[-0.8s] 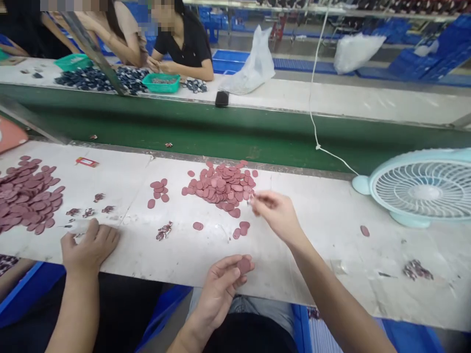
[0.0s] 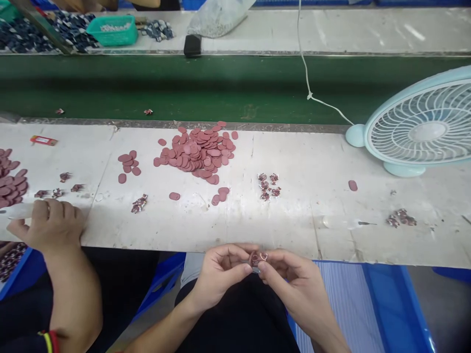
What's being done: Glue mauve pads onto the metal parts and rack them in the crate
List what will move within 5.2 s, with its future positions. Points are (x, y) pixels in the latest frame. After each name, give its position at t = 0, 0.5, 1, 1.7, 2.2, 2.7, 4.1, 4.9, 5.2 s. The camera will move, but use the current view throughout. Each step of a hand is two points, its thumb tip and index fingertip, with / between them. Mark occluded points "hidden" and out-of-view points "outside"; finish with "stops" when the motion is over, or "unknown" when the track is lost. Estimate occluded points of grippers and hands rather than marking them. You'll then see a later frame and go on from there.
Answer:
clear plastic glue bottle: (337, 223) (337, 223) (337, 223) (337, 223) (337, 223) (337, 223) (343, 241) (310, 246) (336, 272)
mauve oval pad: (255, 259) (258, 261) (261, 260) (296, 262) (335, 277) (320, 267) hidden hidden hidden
mauve oval pad: (216, 200) (216, 200) (216, 200) (216, 200) (215, 208) (213, 214) (257, 254) (267, 256) (265, 256)
small metal clip part: (263, 258) (266, 257) (267, 257) (307, 263) (345, 278) (327, 268) hidden hidden hidden
left hand: (251, 268)/(250, 259) (256, 267)/(257, 265) (257, 266)/(259, 264) (234, 231)/(235, 219) (220, 217)/(220, 213) (220, 217)/(216, 211) (252, 253)/(261, 245) (273, 271)/(277, 255) (261, 252)/(268, 245)
right hand: (260, 272)/(259, 260) (264, 272)/(262, 260) (266, 268)/(265, 260) (310, 271)/(310, 260) (341, 274)/(338, 274) (319, 262)/(321, 260) (356, 237)/(327, 229) (313, 246)/(291, 238) (315, 266)/(305, 248)

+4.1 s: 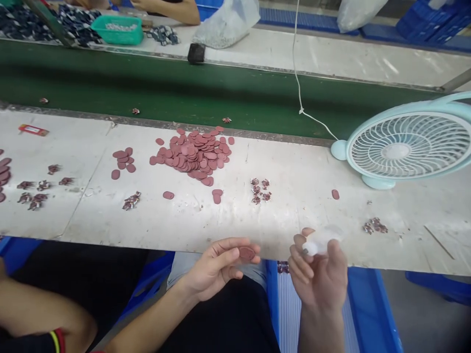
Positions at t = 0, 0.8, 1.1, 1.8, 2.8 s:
clear plastic glue bottle: (322, 242) (293, 246) (313, 268) (305, 271) (331, 236)
left hand: (241, 251)/(250, 244) (259, 268)/(264, 254) (250, 251)/(256, 245) (252, 254)/(257, 247) (248, 248)/(253, 241)
right hand: (332, 239)/(309, 232) (295, 245)/(277, 238) (295, 263)/(289, 247) (282, 262)/(281, 249) (330, 234)/(313, 225)

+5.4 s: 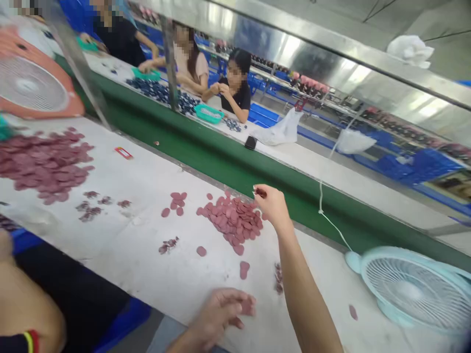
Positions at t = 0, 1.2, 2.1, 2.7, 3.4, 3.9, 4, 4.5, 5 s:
mauve oval pad: hidden (249, 314) (272, 335) (281, 352) outside outside outside outside outside
mauve oval pad: (244, 274) (244, 274) (244, 274) (244, 274) (244, 274) (244, 274) (244, 274) (243, 273) (237, 297)
small metal clip part: hidden (297, 327) (306, 347) (288, 352) outside outside outside outside outside
right hand: (252, 193)/(249, 190) (312, 341)/(305, 327) (305, 349)/(303, 342) outside outside outside outside outside outside

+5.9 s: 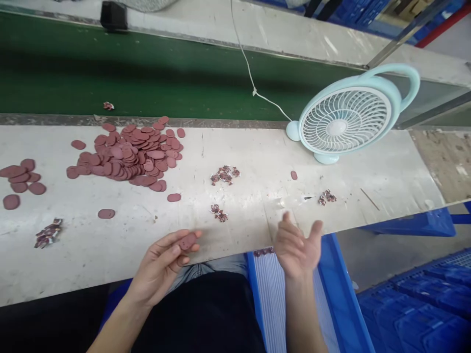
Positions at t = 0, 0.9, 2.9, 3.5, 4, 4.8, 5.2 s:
clear plastic glue bottle: (287, 202) (260, 254) (281, 202) stops
mauve oval pad: (187, 241) (203, 253) (170, 239) (167, 246) (163, 246) (202, 252) (205, 252)
small metal clip part: (108, 106) (108, 106) (108, 106) (183, 109) (144, 101) (201, 249) (206, 248)
left hand: (180, 245)/(185, 233) (199, 256)/(210, 241) (163, 241)/(175, 230) (159, 250)/(172, 236) (155, 248)/(166, 235) (201, 255)/(199, 253) (204, 254)/(204, 262)
right hand: (319, 223)/(294, 216) (234, 254)/(234, 238) unknown

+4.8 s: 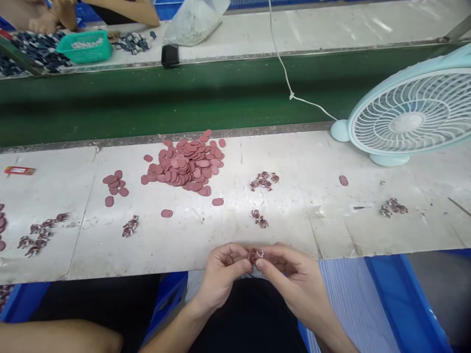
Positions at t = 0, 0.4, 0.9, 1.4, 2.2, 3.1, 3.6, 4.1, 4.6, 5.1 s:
clear plastic glue bottle: (331, 211) (331, 211) (331, 211) (331, 211) (331, 211) (331, 211) (331, 211) (317, 248) (311, 258) (304, 268)
mauve oval pad: (252, 257) (256, 258) (273, 252) (365, 286) (325, 270) (320, 268) hidden hidden hidden hidden
mauve oval pad: (218, 202) (218, 202) (218, 202) (219, 203) (225, 227) (220, 229) (235, 251) (251, 254) stops
small metal clip part: (259, 254) (263, 253) (281, 252) (376, 285) (331, 271) (326, 269) hidden hidden hidden hidden
left hand: (252, 260)/(249, 258) (256, 260)/(255, 267) (248, 248)/(251, 243) (223, 210)/(224, 202) (230, 230)/(229, 219) (224, 231)/(223, 219) (230, 250)/(231, 244) (247, 258)/(250, 244) stops
right hand: (258, 264)/(256, 250) (262, 262)/(260, 253) (283, 255)/(280, 246) (366, 286)/(369, 281) (322, 265)/(325, 264) (317, 263)/(320, 267) (364, 224)/(332, 212) (316, 247)/(298, 236) unknown

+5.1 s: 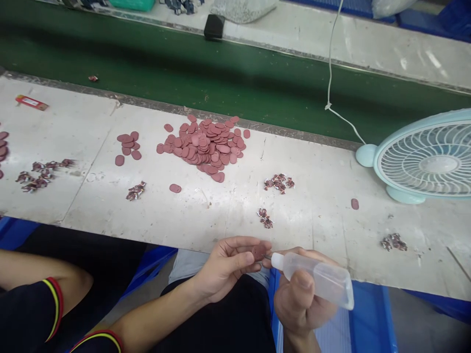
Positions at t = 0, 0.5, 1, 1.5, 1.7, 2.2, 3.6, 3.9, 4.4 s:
clear plastic glue bottle: (314, 277) (317, 278) (322, 228) (318, 226) stops
mauve oval pad: (259, 251) (259, 251) (247, 243) (238, 240) (244, 244) (260, 258) (344, 290) (372, 305) (324, 285)
small metal clip part: (267, 223) (267, 223) (267, 223) (272, 228) (279, 238) (270, 260) (350, 288) (373, 309) (324, 286)
mauve oval pad: hidden hidden hidden hidden hidden hidden (221, 177) (228, 189) (239, 213)
left hand: (255, 255)/(260, 243) (254, 254)/(259, 242) (242, 245)/(248, 235) (234, 243)/(240, 233) (240, 248)/(244, 236) (256, 269)/(258, 252) (225, 188)/(221, 168) (221, 202)/(228, 183) (227, 223)/(237, 213)
right hand: (298, 266)/(303, 252) (303, 268)/(305, 253) (341, 230)/(327, 219) (268, 228)/(270, 225) (276, 244)/(276, 233) (271, 267)/(267, 256) (361, 280)/(352, 286) (386, 304)/(371, 305) (323, 283)/(322, 283)

